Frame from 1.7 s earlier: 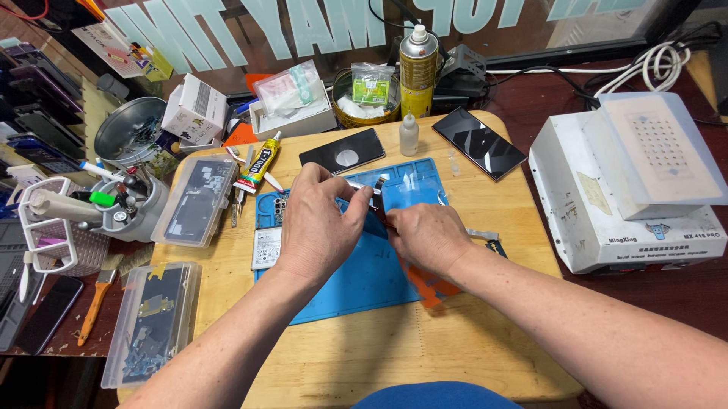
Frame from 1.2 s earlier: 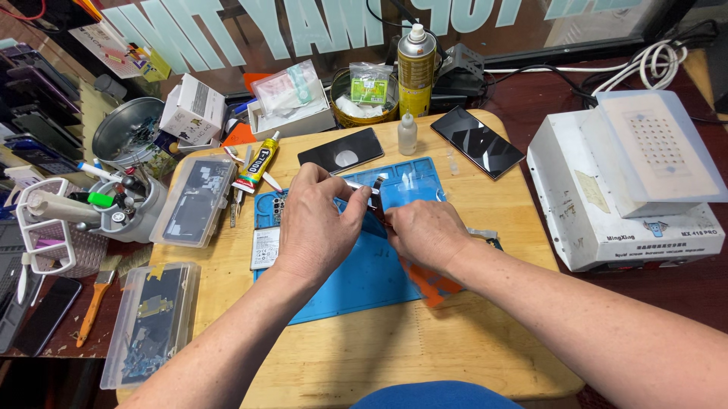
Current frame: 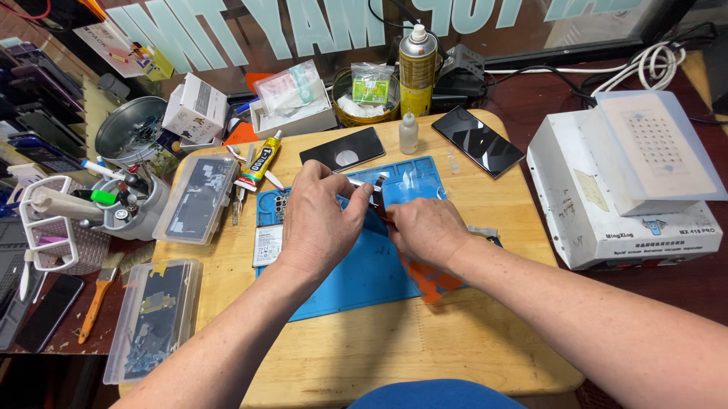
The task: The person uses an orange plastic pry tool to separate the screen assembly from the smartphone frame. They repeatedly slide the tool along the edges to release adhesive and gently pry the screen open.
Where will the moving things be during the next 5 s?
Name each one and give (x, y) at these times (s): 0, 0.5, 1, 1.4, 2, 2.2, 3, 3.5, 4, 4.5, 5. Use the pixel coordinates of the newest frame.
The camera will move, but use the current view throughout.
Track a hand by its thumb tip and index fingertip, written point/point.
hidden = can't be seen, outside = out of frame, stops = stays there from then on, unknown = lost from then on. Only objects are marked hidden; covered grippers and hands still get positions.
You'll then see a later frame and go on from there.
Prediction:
orange plastic pry sheet: (422, 269) (423, 267) (422, 270) (423, 269) (422, 266) (425, 265) (425, 268) (426, 262) (424, 270) (426, 271) (450, 253)
right hand: (393, 230)/(395, 228) (393, 230)/(394, 227) (390, 227)/(400, 229) (394, 231)/(396, 231) (396, 229)/(400, 233) (396, 227)/(402, 233) (395, 231)/(398, 232) (397, 225)/(399, 230) (388, 226)/(397, 231) (396, 231)/(400, 232) (427, 225)/(433, 220)

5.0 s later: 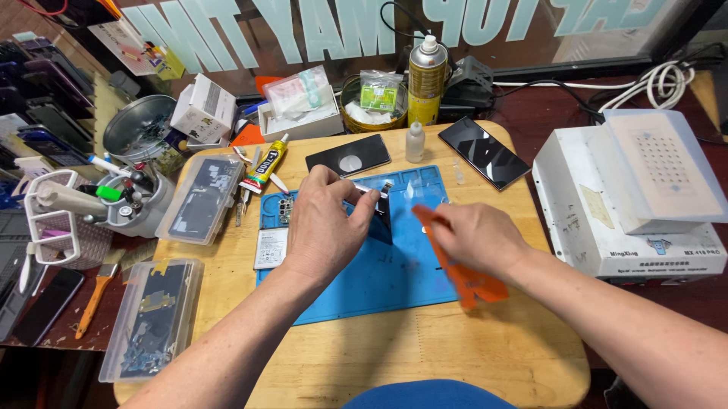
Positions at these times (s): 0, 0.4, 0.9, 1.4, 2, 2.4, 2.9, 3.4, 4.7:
orange plastic pry sheet: (457, 261) (450, 222) (441, 227) (441, 227) (441, 227) (441, 227) (441, 227) (441, 227) (447, 215)
smartphone frame with black screen: (377, 215) (376, 212) (362, 208) (347, 204) (340, 203) (332, 202) (333, 203) (342, 202) (387, 208)
small translucent dropper bottle: (415, 143) (415, 143) (418, 140) (412, 180) (387, 190) (366, 187) (367, 189) (429, 151) (427, 135)
left hand: (372, 195)/(357, 203) (373, 195)/(359, 205) (356, 183)/(343, 197) (318, 184)/(312, 202) (307, 186)/(304, 207) (299, 190)/(300, 214) (302, 188)/(301, 212) (314, 182)/(309, 203) (385, 191)/(371, 200)
right hand: (433, 231)/(439, 227) (436, 200)/(464, 160) (415, 150)/(428, 131) (423, 197)/(417, 169) (398, 204)/(399, 177) (380, 197)/(379, 172) (377, 201)/(379, 177) (440, 143)/(430, 151) (430, 235)/(452, 191)

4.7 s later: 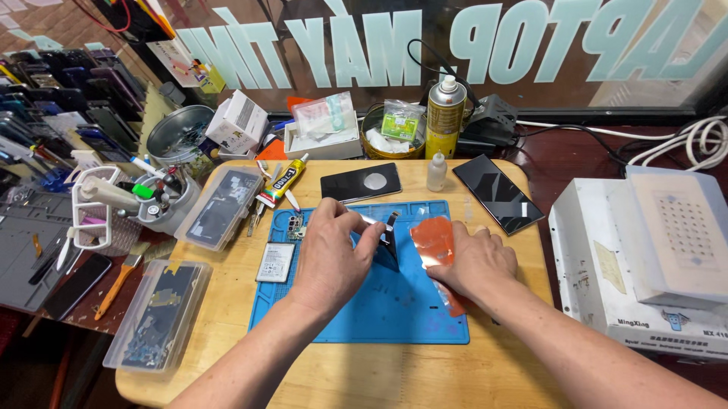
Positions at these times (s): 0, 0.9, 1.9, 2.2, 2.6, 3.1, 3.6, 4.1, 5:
orange plastic pry sheet: (440, 259) (442, 287) (434, 295) (434, 283) (421, 277) (427, 261) (431, 274) (427, 285) (419, 332)
left hand: (381, 228)/(368, 233) (390, 216)/(373, 224) (389, 217)/(371, 224) (390, 216)/(373, 221) (390, 216)/(375, 222) (390, 216)/(375, 223) (389, 219)/(373, 223) (381, 236)/(367, 239) (385, 231)/(370, 232)
right hand: (427, 274)/(456, 232) (440, 275)/(431, 263) (438, 277)/(426, 256) (440, 273)/(421, 256) (424, 279)/(413, 268) (437, 263)/(430, 253) (432, 269)/(431, 268) (436, 289)/(434, 287) (398, 270)/(409, 272)

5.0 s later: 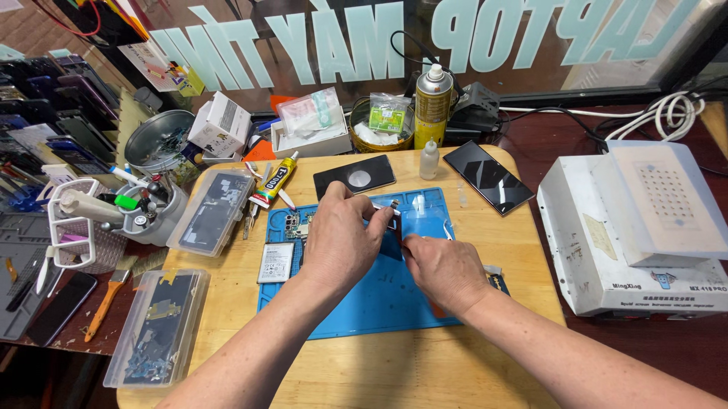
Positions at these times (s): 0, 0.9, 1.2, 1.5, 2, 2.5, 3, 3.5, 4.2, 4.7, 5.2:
orange plastic pry sheet: (435, 304) (427, 300) (426, 297) (428, 297) (430, 298) (432, 294) (436, 302) (438, 301) (439, 305) (442, 306) (409, 244)

